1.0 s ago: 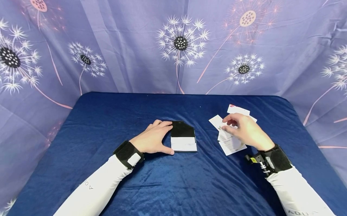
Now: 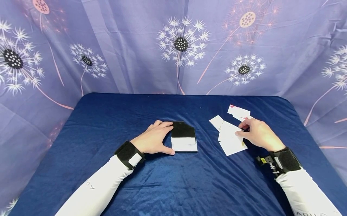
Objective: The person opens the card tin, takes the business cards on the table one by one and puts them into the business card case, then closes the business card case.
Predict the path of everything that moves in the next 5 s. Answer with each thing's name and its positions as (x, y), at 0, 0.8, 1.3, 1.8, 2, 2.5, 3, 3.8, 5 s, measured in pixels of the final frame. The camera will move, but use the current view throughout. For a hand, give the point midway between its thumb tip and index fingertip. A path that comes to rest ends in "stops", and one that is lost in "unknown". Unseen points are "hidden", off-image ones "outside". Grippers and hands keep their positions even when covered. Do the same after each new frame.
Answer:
white business card with small print: (230, 130) (230, 126) (226, 121) (219, 119) (214, 118) (201, 118) (192, 122) (184, 130) (184, 142)
right hand: (239, 132) (242, 125) (240, 119) (233, 116) (227, 115) (214, 115) (204, 118) (195, 126) (193, 136)

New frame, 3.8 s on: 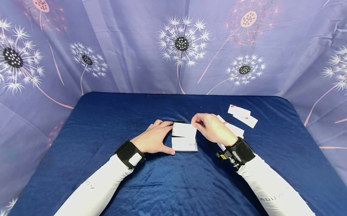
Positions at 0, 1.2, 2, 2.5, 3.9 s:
white business card with small print: (184, 130) (184, 142) stops
white business card with faint text: (222, 147) hidden hidden hidden (230, 145)
right hand: (195, 125) (193, 136) (192, 139) (199, 133) (235, 139)

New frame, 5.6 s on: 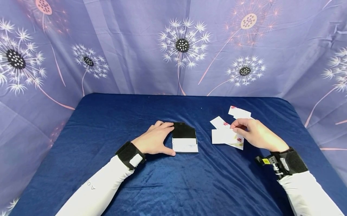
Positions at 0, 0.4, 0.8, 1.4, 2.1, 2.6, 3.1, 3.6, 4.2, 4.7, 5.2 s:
white business card with faint text: (224, 136) (220, 133) (210, 129) (195, 128) (186, 131) (185, 133) (185, 138) (185, 143) stops
right hand: (235, 131) (231, 127) (221, 124) (206, 122) (196, 125) (195, 128) (195, 132) (194, 137) (194, 140) (195, 138) (206, 131)

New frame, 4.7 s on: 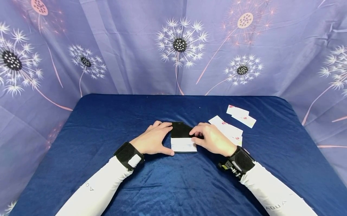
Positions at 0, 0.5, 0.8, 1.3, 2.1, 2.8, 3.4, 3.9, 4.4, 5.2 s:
business card with red floral corners: (232, 131) (232, 131) (232, 131) (232, 131) (232, 131) (230, 130) (226, 128) (218, 123) (207, 121) (190, 125)
right hand: (193, 137) (204, 130) (213, 127) (230, 126) (238, 133) (240, 132) (238, 126) (231, 121) (220, 118) (202, 120)

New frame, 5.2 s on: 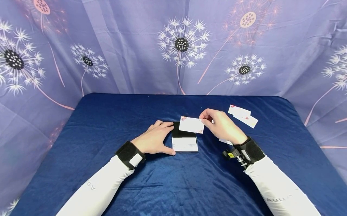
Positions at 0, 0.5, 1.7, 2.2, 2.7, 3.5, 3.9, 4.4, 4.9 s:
business card with red floral corners: (191, 125) (186, 129) (185, 138) (184, 142) stops
right hand: (203, 120) (197, 124) (194, 132) (195, 137) (194, 139) (197, 136) (204, 134) (217, 133) (230, 134)

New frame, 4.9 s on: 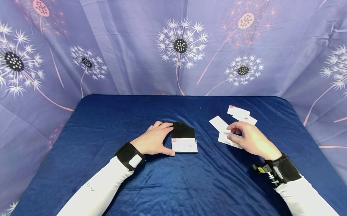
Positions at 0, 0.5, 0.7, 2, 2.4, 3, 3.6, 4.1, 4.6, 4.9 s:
white business card with yellow-green marking: (228, 139) (228, 139) (230, 139) (229, 139) (226, 137) (215, 129) (200, 125) (188, 126) (183, 131) (183, 132)
right hand: (229, 134) (238, 138) (239, 139) (243, 135) (240, 132) (230, 125) (214, 120) (201, 120) (195, 124) (194, 126)

